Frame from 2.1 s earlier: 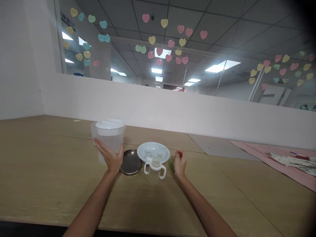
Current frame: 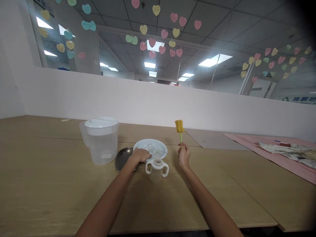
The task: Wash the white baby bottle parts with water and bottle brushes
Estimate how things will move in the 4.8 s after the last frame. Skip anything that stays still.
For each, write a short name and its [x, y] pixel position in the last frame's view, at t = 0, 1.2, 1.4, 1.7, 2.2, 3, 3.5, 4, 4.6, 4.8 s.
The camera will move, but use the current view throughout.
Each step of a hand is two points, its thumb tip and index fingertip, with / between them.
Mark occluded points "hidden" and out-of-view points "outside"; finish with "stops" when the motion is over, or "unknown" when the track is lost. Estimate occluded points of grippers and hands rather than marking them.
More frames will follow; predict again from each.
yellow sponge bottle brush with green handle: [180, 132] [162, 140] [160, 140] [156, 145] [156, 144] [156, 147] [160, 145] [155, 147] [158, 146] [158, 149]
thin bottle straw with white end: hidden [145, 141] [145, 142] [144, 142] [142, 142] [131, 135] [129, 160] hidden hidden hidden
right hand: [181, 144]/[176, 147] [163, 153]/[162, 154] [163, 153]/[162, 154] [167, 149]/[166, 157] [165, 148]/[164, 157] [169, 150]/[167, 151] [170, 147]/[169, 146] [170, 145]/[166, 147] [174, 143]/[170, 146] [172, 144]/[168, 148]

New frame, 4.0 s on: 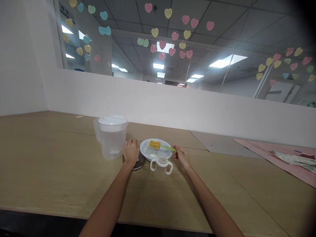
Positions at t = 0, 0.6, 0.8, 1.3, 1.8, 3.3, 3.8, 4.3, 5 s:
yellow sponge bottle brush with green handle: [161, 146] [164, 145] [164, 148] [168, 142] [163, 147] [168, 148] [171, 151] [171, 150] [168, 152]
clear baby bottle cap: hidden hidden [150, 151] [151, 145] [154, 147] hidden [137, 150] stops
left hand: [137, 143]/[138, 142] [151, 150]/[149, 153] [152, 151]/[152, 152] [152, 148]/[150, 141] [154, 147]/[152, 139] [137, 149]/[139, 141] [156, 151]/[156, 152] [154, 149]/[155, 148] [153, 160]/[158, 156]
right hand: [176, 145]/[171, 147] [181, 144]/[176, 147] [178, 145]/[173, 149] [184, 143]/[181, 146] [179, 144]/[176, 148] [184, 144]/[181, 149] [184, 145]/[179, 150] [187, 144]/[181, 149] [185, 144]/[182, 149]

